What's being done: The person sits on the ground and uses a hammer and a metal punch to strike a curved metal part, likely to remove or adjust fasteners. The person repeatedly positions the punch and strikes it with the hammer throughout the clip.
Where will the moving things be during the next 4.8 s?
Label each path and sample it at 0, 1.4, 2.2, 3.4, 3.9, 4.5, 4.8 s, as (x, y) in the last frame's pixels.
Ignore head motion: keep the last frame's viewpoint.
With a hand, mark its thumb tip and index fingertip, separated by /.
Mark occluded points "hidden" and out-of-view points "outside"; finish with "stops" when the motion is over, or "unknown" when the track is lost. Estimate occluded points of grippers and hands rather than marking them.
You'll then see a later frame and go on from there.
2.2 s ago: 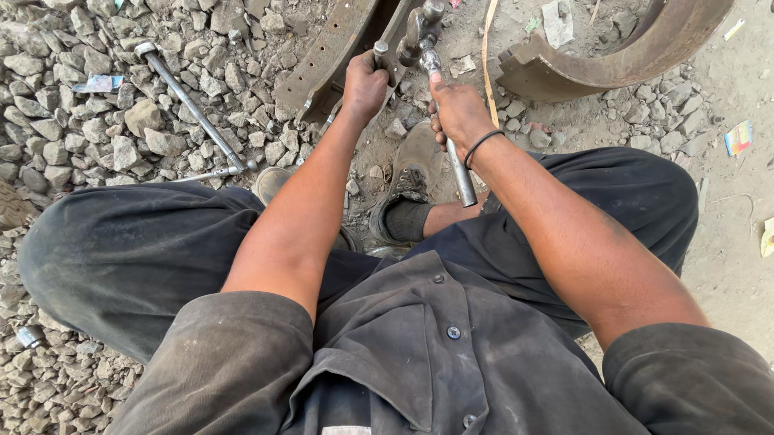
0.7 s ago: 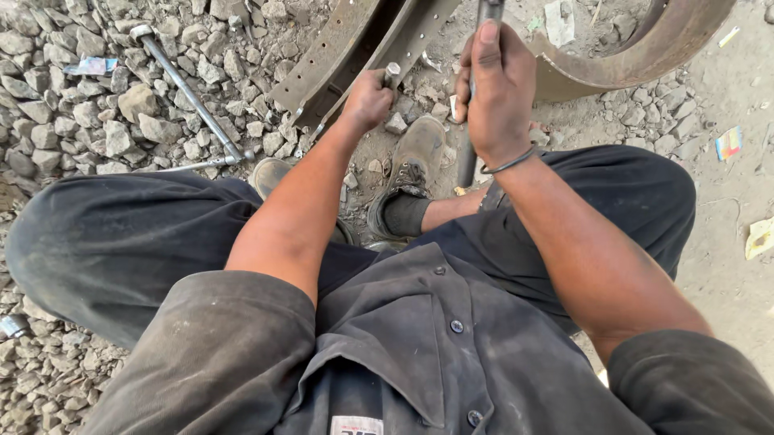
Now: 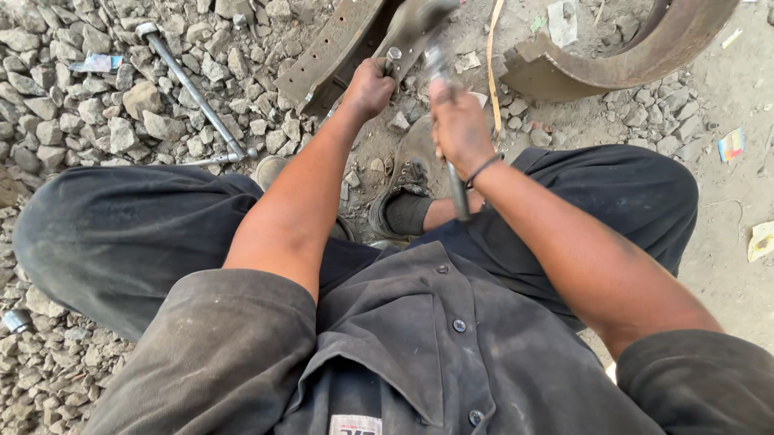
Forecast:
ball-peen hammer with metal handle: (439, 75) (437, 78) (436, 77) (480, 33) (442, 82) (433, 85) (444, 71)
left hand: (392, 79)/(394, 82) (389, 68)/(389, 63) (388, 67)/(388, 63) (392, 82)/(387, 77) (388, 84)/(383, 76) (381, 89)/(383, 84) (390, 77)/(381, 73)
right hand: (443, 78)/(435, 111) (437, 79)/(434, 115) (434, 81)/(431, 116) (486, 45)/(466, 82) (442, 85)/(441, 121) (432, 93)/(434, 126) (441, 77)/(441, 114)

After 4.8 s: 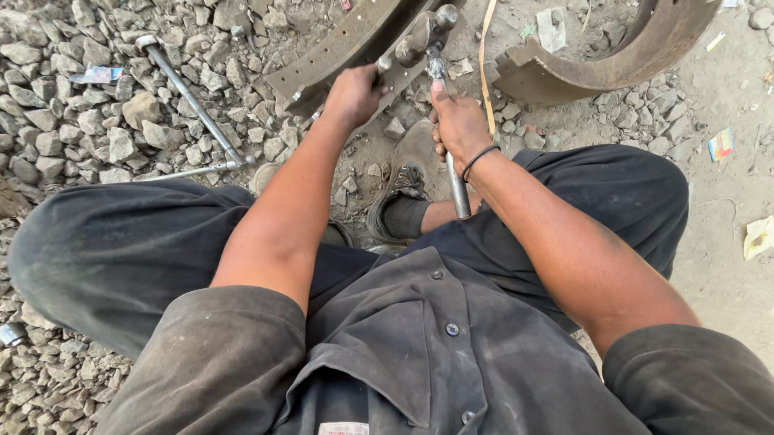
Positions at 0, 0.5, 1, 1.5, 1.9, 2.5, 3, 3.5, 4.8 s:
ball-peen hammer with metal handle: (438, 77) (437, 82) (506, 32) (449, 72) (464, 68) (454, 74) (487, 59) (472, 56) (456, 71)
metal punch: (381, 69) (376, 68) (392, 74) (386, 69) (384, 60) (380, 65) (401, 64) (400, 67) (387, 58)
left hand: (385, 86)/(377, 81) (386, 81)/(379, 77) (393, 86)/(391, 81) (395, 78)/(389, 73) (398, 69)/(394, 67) (393, 74)/(390, 75) (407, 75)/(404, 69) (408, 77)/(403, 70) (402, 60)/(400, 63)
right hand: (436, 83)/(436, 119) (438, 88)/(437, 124) (488, 75)/(472, 88) (445, 78)/(445, 111) (439, 76)/(451, 90) (435, 88)/(446, 97) (463, 78)/(458, 93) (462, 77)/(458, 102) (455, 72)/(453, 112)

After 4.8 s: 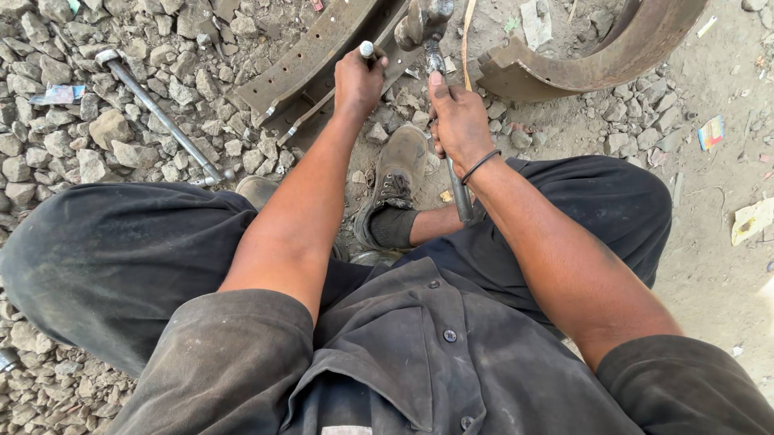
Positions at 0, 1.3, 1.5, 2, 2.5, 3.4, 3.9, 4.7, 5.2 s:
ball-peen hammer with metal handle: (437, 73) (473, 64) (451, 76) (475, 68) (458, 75) (455, 73) (449, 84) (464, 61) (456, 63)
metal punch: (366, 56) (397, 51) (393, 58) (392, 57) (381, 61) (397, 50) (407, 54) (402, 41) (372, 49)
left hand: (382, 57)/(381, 60) (402, 62)/(403, 51) (399, 66)/(399, 58) (399, 64)/(397, 59) (396, 59)/(388, 56) (412, 49)/(404, 47) (415, 59)/(417, 60) (413, 47)/(402, 43) (396, 48)/(392, 51)
right hand: (436, 75)/(436, 115) (468, 100)/(453, 106) (438, 87)/(439, 95) (458, 99)/(452, 98) (458, 71)/(452, 110) (449, 67)/(447, 102) (438, 82)/(448, 99) (461, 75)/(456, 104) (453, 72)/(453, 108)

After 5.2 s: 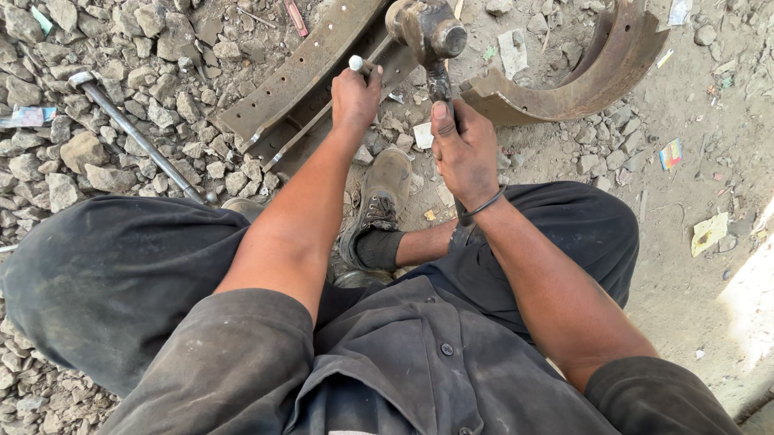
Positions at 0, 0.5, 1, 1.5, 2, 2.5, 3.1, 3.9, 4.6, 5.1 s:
ball-peen hammer with metal handle: (440, 94) (458, 96) (426, 126) (429, 115) (450, 82) (460, 83) (449, 90) (441, 119) (457, 107) (462, 124)
metal punch: (356, 70) (397, 85) (388, 85) (388, 85) (375, 96) (365, 78) (375, 75) (404, 75) (412, 81) (382, 34)
left hand: (379, 70)/(376, 72) (397, 85)/(397, 79) (395, 87)/(400, 77) (394, 88)/(394, 84) (393, 85)/(390, 82) (384, 62)/(383, 66) (397, 64)/(396, 67) (408, 82)/(408, 75) (413, 81)/(421, 65) (390, 40)/(385, 50)
right hand: (438, 104)/(438, 135) (464, 118)/(446, 132) (422, 127)/(436, 149) (420, 115)/(431, 129) (450, 90)/(447, 121) (461, 85)/(449, 121) (443, 92)/(439, 126) (431, 124)/(438, 152) (448, 113)/(454, 138) (455, 100)/(455, 122)

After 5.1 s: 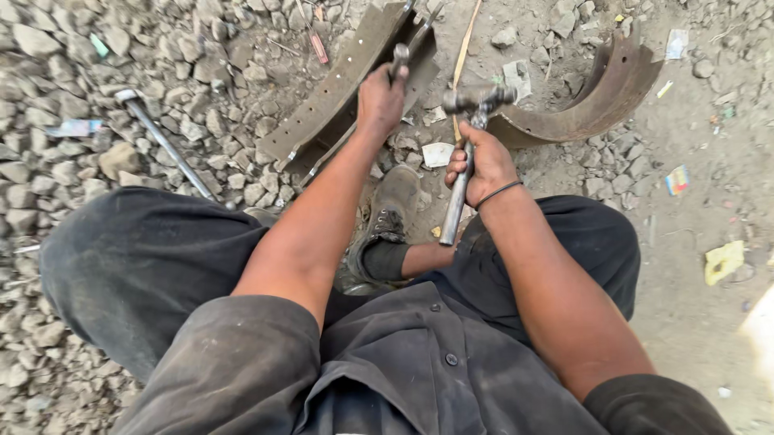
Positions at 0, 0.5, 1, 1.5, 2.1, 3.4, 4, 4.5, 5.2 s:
ball-peen hammer with metal handle: (469, 145) (451, 141) (465, 141) (453, 134) (454, 136) (441, 148) (433, 154) (447, 92) (416, 125)
metal punch: (397, 64) (328, 136) (279, 104) (365, 89) (362, 177) (315, 192) (257, 122) (290, 114) (339, 102)
curved perforated brake shoe with two ribs: (357, 94) (362, 101) (342, 116) (291, 103) (313, 100) (328, 106) (342, 83) (331, 91) (331, 91)
left hand: (404, 69)/(399, 79) (331, 143)/(329, 142) (290, 108)/(274, 111) (370, 97)/(366, 91) (386, 176)/(377, 173) (321, 166)/(318, 183) (276, 115)/(266, 125) unknown
right hand: (463, 123)/(463, 143) (439, 131)/(437, 142) (450, 134)/(449, 145) (440, 131)/(438, 140) (443, 134)/(440, 143) (428, 148)/(431, 156) (421, 155)/(421, 160) (429, 109)/(433, 110) (404, 141)/(415, 153)

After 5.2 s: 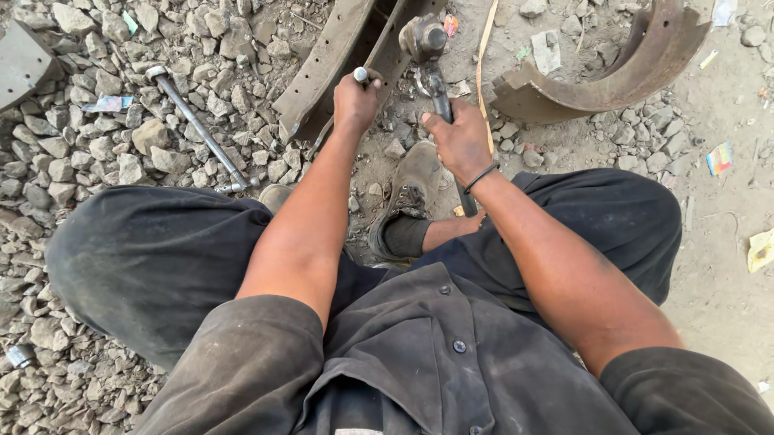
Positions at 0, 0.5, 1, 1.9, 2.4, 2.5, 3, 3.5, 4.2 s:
ball-peen hammer with metal handle: (439, 99) (439, 102) (433, 103) (432, 113) (489, 84) (424, 109) (430, 86) (427, 92) (421, 100)
metal punch: (360, 81) (354, 80) (358, 79) (366, 78) (394, 79) (390, 85) (373, 70) (355, 77) (357, 77)
left hand: (376, 83)/(379, 82) (371, 81)/(370, 82) (374, 82)/(371, 84) (379, 82)/(377, 86) (395, 87)/(395, 81) (395, 87)/(395, 80) (383, 80)/(377, 82) (368, 88)/(362, 91) (365, 90)/(364, 93)
right hand: (427, 116)/(438, 129) (425, 119)/(437, 132) (422, 123)/(432, 134) (418, 125)/(428, 136) (470, 108)/(459, 108) (421, 106)/(430, 123) (427, 89)/(435, 123) (423, 92)/(430, 129) (417, 99)/(426, 135)

